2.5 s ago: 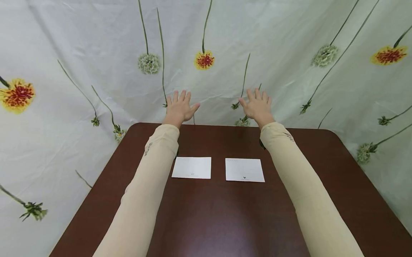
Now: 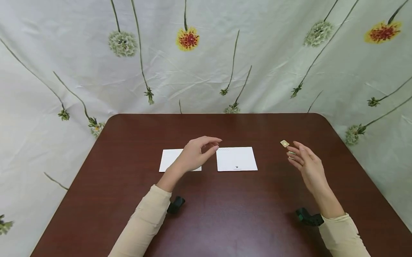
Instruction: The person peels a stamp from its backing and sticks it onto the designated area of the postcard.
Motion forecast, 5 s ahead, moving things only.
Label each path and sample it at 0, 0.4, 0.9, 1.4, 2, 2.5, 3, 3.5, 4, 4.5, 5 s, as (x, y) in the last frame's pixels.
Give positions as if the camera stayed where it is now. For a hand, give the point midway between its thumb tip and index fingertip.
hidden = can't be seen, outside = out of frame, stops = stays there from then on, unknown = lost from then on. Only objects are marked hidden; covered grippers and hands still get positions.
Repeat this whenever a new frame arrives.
green stamp: (293, 155) (293, 155) (293, 155) (293, 155) (290, 155) (294, 152) (302, 148) (306, 151) (292, 144) (265, 137) (236, 134)
left hand: (211, 145) (219, 147) (225, 150) (223, 150) (222, 151) (221, 151) (221, 151) (222, 151) (220, 150) (216, 148) (210, 145)
right hand: (287, 144) (304, 147) (294, 149) (287, 150) (282, 152) (286, 148) (294, 146) (297, 149) (284, 142) (258, 136) (230, 132)

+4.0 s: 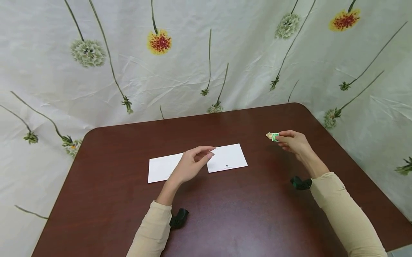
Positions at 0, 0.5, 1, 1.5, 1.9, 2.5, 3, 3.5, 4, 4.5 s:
green stamp: (275, 137) (248, 133) (220, 133) (201, 138) (192, 143) (187, 143) (187, 145) (189, 147) (190, 144) (191, 141)
left hand: (205, 152) (201, 151) (195, 148) (187, 144) (182, 143) (178, 145) (177, 146) (179, 146) (181, 144) (184, 144)
right hand: (268, 135) (242, 132) (214, 132) (195, 136) (186, 141) (180, 143) (178, 147) (179, 148) (182, 145) (186, 141)

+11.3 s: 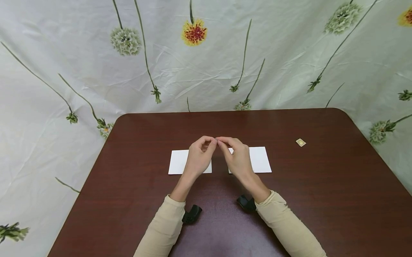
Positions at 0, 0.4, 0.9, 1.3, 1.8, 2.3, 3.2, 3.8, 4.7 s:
right hand: (209, 141) (209, 140) (210, 139) (211, 139) (211, 138) (213, 138) (214, 136) (215, 135) (219, 133)

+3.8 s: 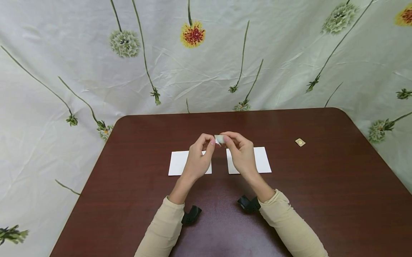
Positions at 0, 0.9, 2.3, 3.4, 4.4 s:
green stamp: (220, 139) (223, 137) (227, 135) (224, 136) (223, 137)
white stamp backing paper: (218, 144) (219, 141) (204, 132) (155, 135) (132, 157)
left hand: (207, 142) (207, 143) (193, 136) (145, 137) (119, 159)
right hand: (215, 136) (218, 133) (222, 131) (219, 133) (218, 133)

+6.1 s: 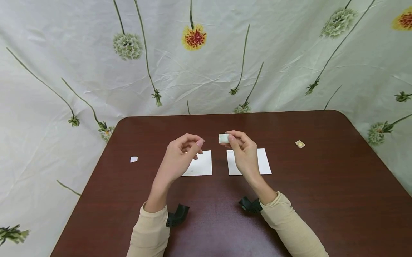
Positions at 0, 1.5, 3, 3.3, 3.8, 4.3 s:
green stamp: (223, 138) (213, 140) (218, 142) stops
left hand: (195, 142) (203, 142) (207, 145) stops
right hand: (219, 135) (206, 146) (210, 141) stops

